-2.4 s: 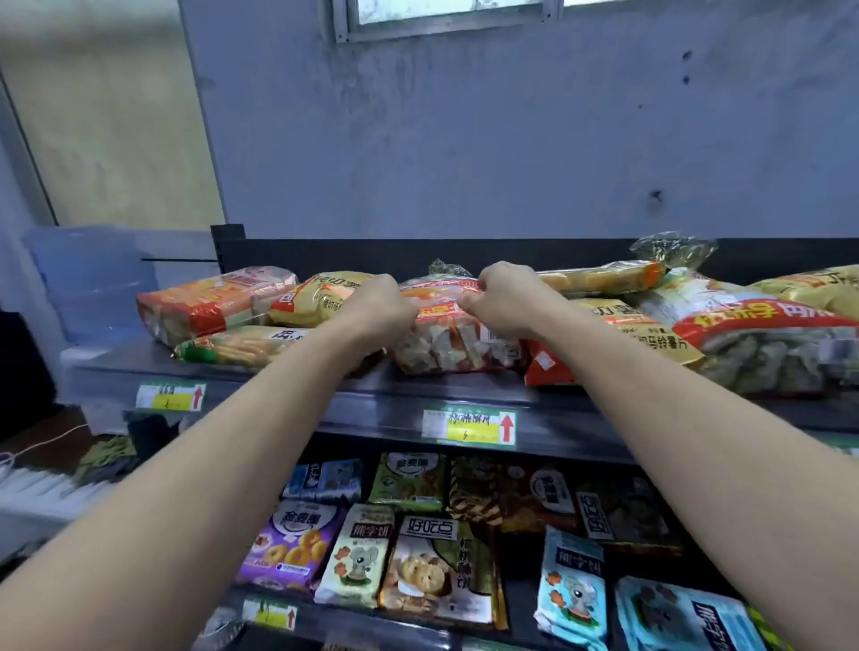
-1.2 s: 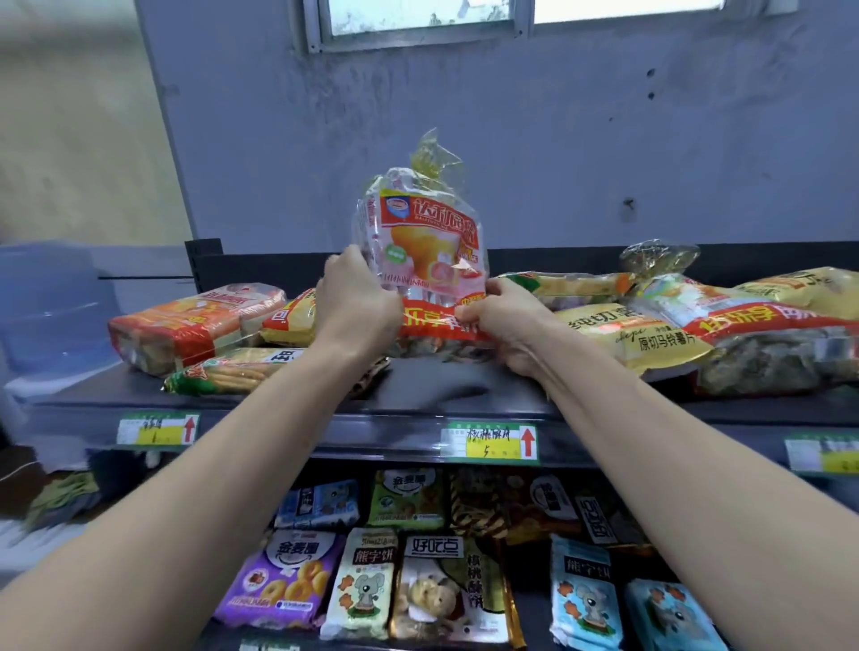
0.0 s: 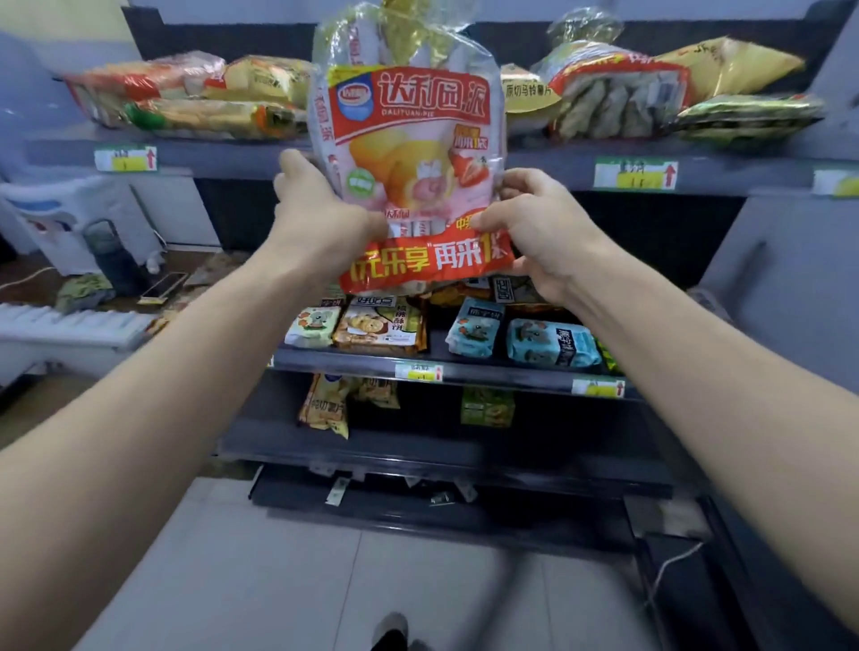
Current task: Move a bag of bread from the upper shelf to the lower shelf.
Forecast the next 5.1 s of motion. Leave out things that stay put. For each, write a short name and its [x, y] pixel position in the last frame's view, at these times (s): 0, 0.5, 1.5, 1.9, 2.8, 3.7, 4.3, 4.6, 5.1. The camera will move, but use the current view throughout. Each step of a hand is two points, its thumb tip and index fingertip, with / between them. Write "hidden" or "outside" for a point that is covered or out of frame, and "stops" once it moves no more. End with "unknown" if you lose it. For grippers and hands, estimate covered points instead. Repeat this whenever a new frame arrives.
pink and red bread bag: [409, 154] [437, 295] [438, 244] [435, 234] [453, 239] [469, 238] [457, 236] [470, 234] [459, 229]
dark red cookie pack: [450, 283] [450, 283] [450, 283] [450, 283] [450, 283] [450, 283] [450, 283] [479, 277] [501, 278]
left hand: [390, 214]/[329, 170] [414, 340]/[377, 299] [411, 274]/[396, 240] [410, 261]/[404, 237] [430, 262]/[427, 251] [447, 254]/[444, 241] [442, 260]/[441, 245] [460, 256]/[456, 239] [440, 244]/[439, 228]
right hand: [470, 220]/[482, 184] [484, 348]/[493, 312] [452, 289]/[462, 270] [450, 280]/[461, 243] [456, 280]/[472, 247] [476, 269]/[487, 239] [465, 244]/[485, 229] [486, 236]/[508, 212] [474, 239]/[495, 217]

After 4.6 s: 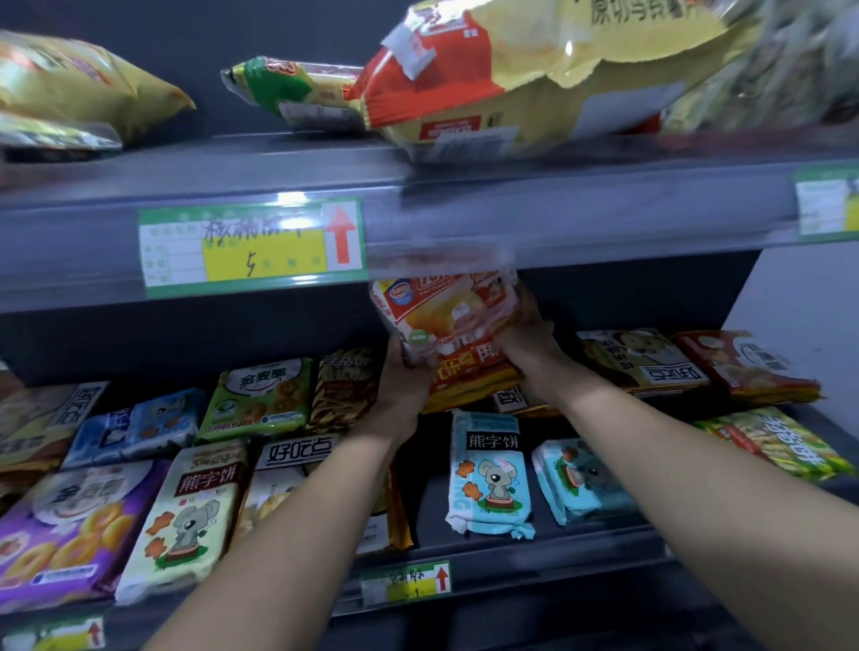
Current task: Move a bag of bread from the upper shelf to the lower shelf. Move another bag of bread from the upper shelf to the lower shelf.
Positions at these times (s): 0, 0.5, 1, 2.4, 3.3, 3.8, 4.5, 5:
pink and red bread bag: [446, 315] [426, 309] [407, 312] [409, 336] [446, 353] stops
green and yellow bread bag: [778, 74] [778, 74] [778, 74] [778, 74] [778, 74] [778, 74] [717, 24] outside
dark red cookie pack: [476, 387] [504, 374] [543, 366] stops
left hand: [437, 354]/[425, 327] [401, 338]/[395, 314] [382, 333]/[377, 323] [364, 375]/[372, 373] [538, 423]/[489, 351] outside outside outside
right hand: [477, 319]/[499, 275] [456, 326]/[480, 284] [419, 327]/[462, 298] [431, 373]/[423, 365] [609, 406]/[572, 324] outside outside outside

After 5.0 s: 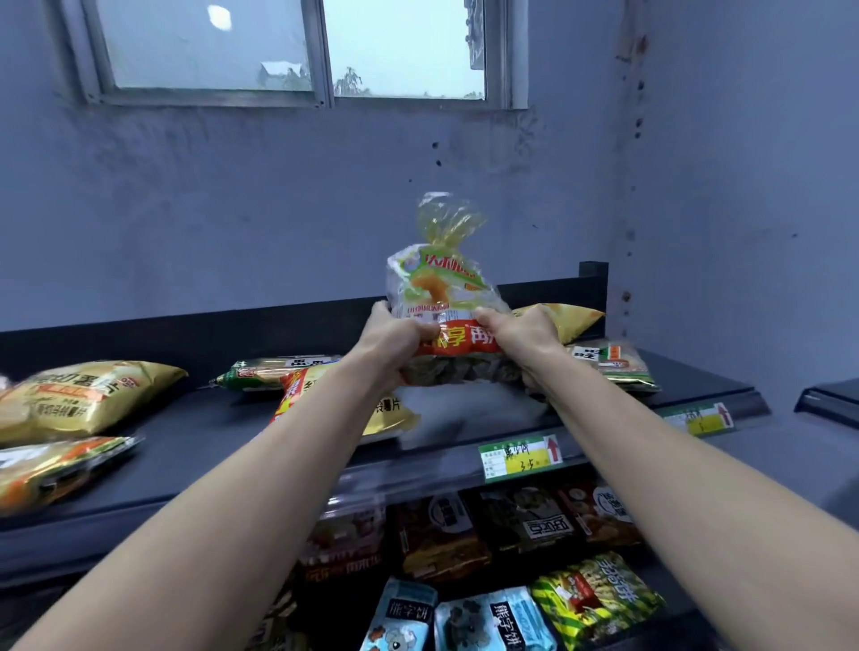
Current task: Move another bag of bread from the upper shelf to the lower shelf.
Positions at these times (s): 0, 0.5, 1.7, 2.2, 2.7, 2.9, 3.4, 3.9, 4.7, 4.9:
green and yellow bread bag: [450, 311] [487, 335] outside [340, 590] [319, 539] [336, 542] [342, 555] [338, 561] [315, 593] [315, 593]
left hand: [443, 327]/[418, 312] [463, 418]/[428, 338] outside outside/[307, 595] [283, 584]/[286, 547] [306, 580]/[305, 539] [316, 600]/[308, 549] [320, 587]/[314, 578] [328, 650]/[314, 621] outside/[296, 627]
right hand: [466, 305]/[488, 329] [509, 378]/[527, 368] outside [364, 646]/[386, 599] [354, 560]/[356, 544] [372, 575]/[369, 551] [379, 601]/[368, 598] [364, 586]/[369, 583] [344, 637]/[350, 598] [312, 649]/[318, 590]

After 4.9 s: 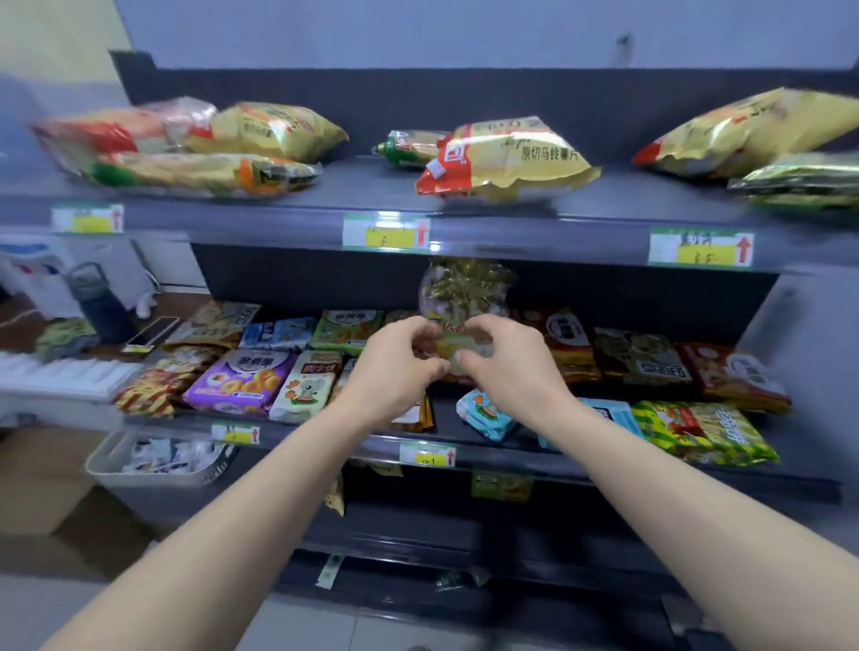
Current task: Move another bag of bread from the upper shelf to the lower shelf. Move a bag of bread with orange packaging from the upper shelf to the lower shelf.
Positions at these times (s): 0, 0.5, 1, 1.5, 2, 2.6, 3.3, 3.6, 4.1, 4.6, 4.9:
orange bread bag: [121, 132] [121, 132] [121, 132] [115, 137] [110, 132] outside [104, 308] [272, 397] [413, 371] [415, 332] [416, 328]
left hand: [447, 360]/[443, 333] [264, 158]/[261, 128] outside [44, 94]/[20, 95] [28, 122]/[26, 128] outside [106, 412]/[74, 376] [256, 480]/[241, 440] [390, 416]/[381, 398] [384, 365]/[363, 341] [384, 358]/[369, 339]
right hand: [458, 345]/[464, 314] [283, 134]/[297, 101] [29, 74]/[81, 87] [53, 90]/[98, 110] [80, 123]/[133, 119] outside [199, 362]/[214, 290] [340, 444]/[355, 378] [457, 413]/[471, 369] [451, 379]/[455, 347] [457, 386]/[448, 372]

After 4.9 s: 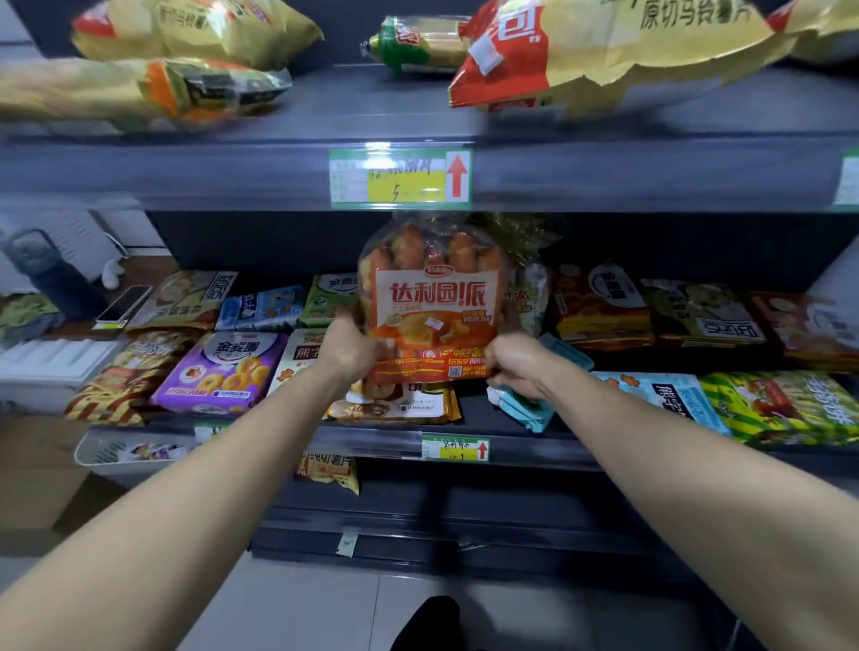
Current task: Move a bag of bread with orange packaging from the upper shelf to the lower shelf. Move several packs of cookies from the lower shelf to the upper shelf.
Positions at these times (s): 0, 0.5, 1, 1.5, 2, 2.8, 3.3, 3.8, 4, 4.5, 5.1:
orange bread bag: [435, 301] [478, 307] [492, 309] [510, 323] [496, 333] stops
white and gold walnut cookie pack: [396, 400] [396, 400] [396, 400] [396, 400] [396, 400] [396, 400] [396, 400] [396, 400] [365, 377] [371, 373] [377, 378]
light blue koala biscuit pack: [534, 396] [571, 409] [570, 387] [606, 387] stops
left hand: [397, 343]/[375, 319] [446, 353]/[430, 326] [449, 338]/[433, 314] [468, 355]/[449, 326] [451, 365]/[437, 338] [447, 363]/[435, 351] [435, 381]/[413, 371] [344, 392]/[328, 384] [317, 379]/[305, 371] [319, 387]/[313, 389] [315, 384]/[313, 383]
right hand: [490, 371]/[479, 355] [532, 368]/[521, 350] [515, 382]/[518, 341] [551, 379]/[549, 353] [537, 387]/[537, 381] [529, 368]/[543, 363] [508, 392]/[523, 410] [385, 408]/[412, 389] [365, 386]/[403, 366] [367, 391]/[397, 389] [386, 391]/[417, 379]

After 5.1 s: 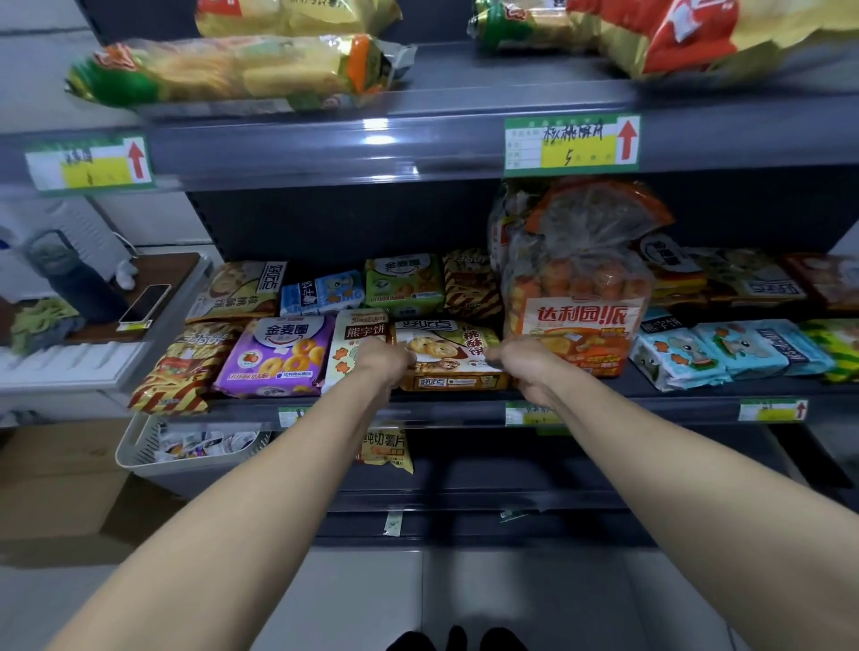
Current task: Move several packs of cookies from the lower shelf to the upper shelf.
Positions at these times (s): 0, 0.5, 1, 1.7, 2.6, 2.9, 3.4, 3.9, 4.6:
white and gold walnut cookie pack: [450, 354] [440, 356] [438, 368] outside outside outside outside outside outside
left hand: [413, 359]/[408, 359] [385, 373]/[376, 373] [371, 426]/[325, 402] outside outside outside outside outside outside
right hand: [483, 361]/[502, 350] [480, 371]/[492, 366] [515, 375]/[510, 363] outside outside outside outside outside outside

